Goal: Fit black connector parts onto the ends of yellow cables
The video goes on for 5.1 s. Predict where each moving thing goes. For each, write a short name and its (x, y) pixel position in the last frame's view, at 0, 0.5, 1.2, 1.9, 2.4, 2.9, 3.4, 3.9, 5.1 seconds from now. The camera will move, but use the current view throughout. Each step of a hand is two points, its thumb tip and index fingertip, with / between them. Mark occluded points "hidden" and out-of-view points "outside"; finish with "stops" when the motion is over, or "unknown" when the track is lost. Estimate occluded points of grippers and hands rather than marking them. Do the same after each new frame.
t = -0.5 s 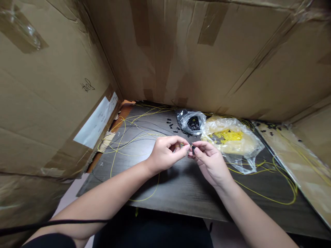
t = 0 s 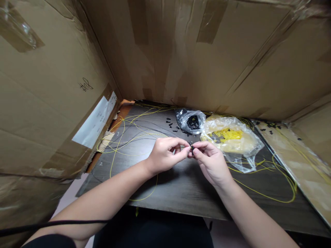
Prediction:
thin dark gray cable: (145, 138) (145, 139) (145, 139) (151, 149) (150, 149) (150, 149) (144, 137) stops
left hand: (190, 149)/(189, 149) (188, 151)/(189, 149) (187, 150)/(188, 151) (186, 150)/(189, 149) (184, 147)/(185, 146) (185, 149)/(188, 148) (186, 144)/(186, 145) (188, 146)/(187, 146) (189, 149)/(190, 148)
right hand: (194, 151)/(195, 147) (193, 152)/(194, 149) (192, 150)/(192, 146) (191, 148)/(190, 144) (191, 147)/(190, 143) (191, 147)/(190, 143) (194, 145)/(193, 140) (194, 147)/(193, 142) (194, 151)/(190, 145)

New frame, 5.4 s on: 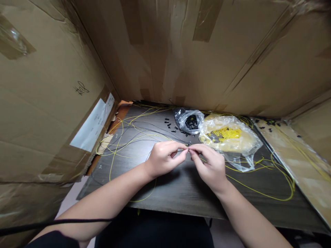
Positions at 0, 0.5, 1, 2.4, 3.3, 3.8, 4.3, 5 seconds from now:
thin dark gray cable: (144, 141) (148, 149) (145, 147) (148, 155) stops

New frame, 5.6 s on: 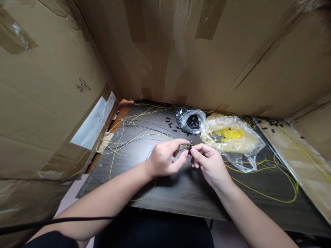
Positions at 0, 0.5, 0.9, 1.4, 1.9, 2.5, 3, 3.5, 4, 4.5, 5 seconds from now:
thin dark gray cable: (149, 153) (149, 153) (148, 153) (149, 153) (149, 152) (149, 152) (149, 152) (148, 153) (148, 153) (143, 139) (143, 139)
left hand: (187, 154)/(190, 145) (186, 152)/(187, 151) (186, 152)/(188, 150) (185, 152)/(187, 150) (185, 152)/(188, 150) (186, 153)/(188, 149) (185, 151)/(188, 150) (185, 150)/(186, 151) (186, 149)/(185, 150) (187, 147)/(185, 152) (187, 146)/(186, 150)
right hand: (191, 151)/(190, 153) (190, 152)/(189, 153) (191, 151)/(189, 152) (191, 151)/(190, 151) (192, 151)/(190, 149) (191, 151)/(189, 150) (191, 151)/(189, 149) (191, 150)/(189, 149) (194, 148)/(191, 145) stops

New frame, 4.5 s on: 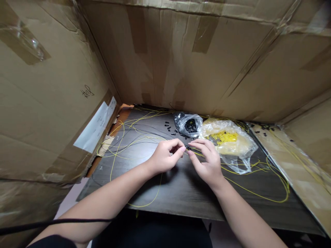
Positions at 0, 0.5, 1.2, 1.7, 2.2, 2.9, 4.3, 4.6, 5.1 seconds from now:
small black connector: (188, 148) (186, 148) (182, 147) (179, 148) (179, 147) (182, 149) (201, 151) (198, 151) (198, 151)
yellow cable: (159, 191) (157, 194) (202, 160) (204, 164) (203, 164) (183, 150) (182, 155) (179, 155) (179, 155)
thin dark gray cable: (145, 142) (144, 142) (218, 147) (251, 159) (247, 167) (144, 137) (163, 137) stops
bunch of yellow cables: (143, 117) (143, 117) (143, 117) (143, 117) (143, 117) (143, 117) (147, 115) (147, 114) (144, 110)
left hand: (186, 149)/(184, 154) (186, 149)/(185, 152) (184, 147)/(179, 152) (178, 150)/(175, 152) (178, 150)/(174, 151) (181, 150)/(177, 149) (137, 126)/(138, 125) (137, 122)/(138, 120) (133, 115)/(132, 110)
right hand: (190, 152)/(189, 147) (192, 151)/(187, 149) (259, 151)/(262, 154) unknown

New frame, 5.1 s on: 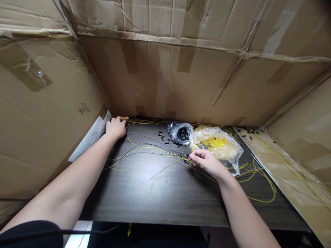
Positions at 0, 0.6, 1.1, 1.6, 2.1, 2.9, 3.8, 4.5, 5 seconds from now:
small black connector: (189, 159) (189, 160) (183, 162) (187, 162) (180, 159) (177, 159) (179, 159) (178, 161) (176, 160)
yellow cable: (172, 164) (172, 166) (152, 188) (179, 161) (153, 170) (163, 142) (178, 192) stops
thin dark gray cable: (155, 146) (155, 148) (143, 147) (144, 148) (136, 148) (136, 146) stops
left hand: (128, 127)/(127, 123) (135, 141)/(133, 147) (183, 167)/(185, 163) (173, 161)/(175, 162) (169, 148)/(174, 156) (178, 159)/(177, 156) (179, 163)/(180, 159) (181, 165)/(180, 161) (180, 164)/(178, 158)
right hand: (189, 155)/(191, 162) (189, 157)/(191, 164) (182, 160)/(185, 169) (187, 161)/(191, 169) (181, 160)/(181, 166) (176, 163)/(175, 171) (182, 161)/(181, 160) (187, 159)/(187, 157) (187, 159)/(187, 158)

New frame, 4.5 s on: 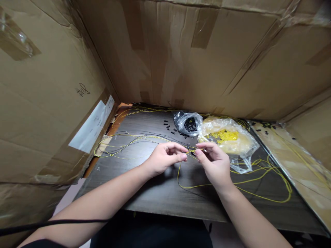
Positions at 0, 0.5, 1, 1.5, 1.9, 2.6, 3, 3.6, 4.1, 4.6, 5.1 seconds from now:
yellow cable: (185, 188) (185, 186) (185, 191) (185, 188) (186, 188) (186, 177) (187, 181) (185, 194) stops
thin dark gray cable: (142, 134) (142, 133) (142, 134) (142, 133) (185, 186) (186, 188) (187, 189) (183, 196) (183, 198) (183, 197) (182, 201)
left hand: (189, 157)/(188, 153) (188, 156)/(185, 149) (189, 156)/(185, 152) (183, 149)/(180, 146) (183, 150)/(179, 146) (184, 154)/(178, 149) (185, 152)/(178, 147) (185, 153)/(180, 148) (185, 154)/(181, 149) (184, 151)/(179, 146) (185, 156)/(179, 151)
right hand: (196, 151)/(196, 148) (196, 150)/(195, 149) (192, 152)/(191, 153) (180, 164)/(182, 168) (185, 158)/(185, 162) (181, 161)/(181, 164) (183, 160)/(181, 159) (180, 168)/(180, 171) (182, 162)/(185, 163) (182, 161)/(186, 161) (187, 160)/(187, 155)

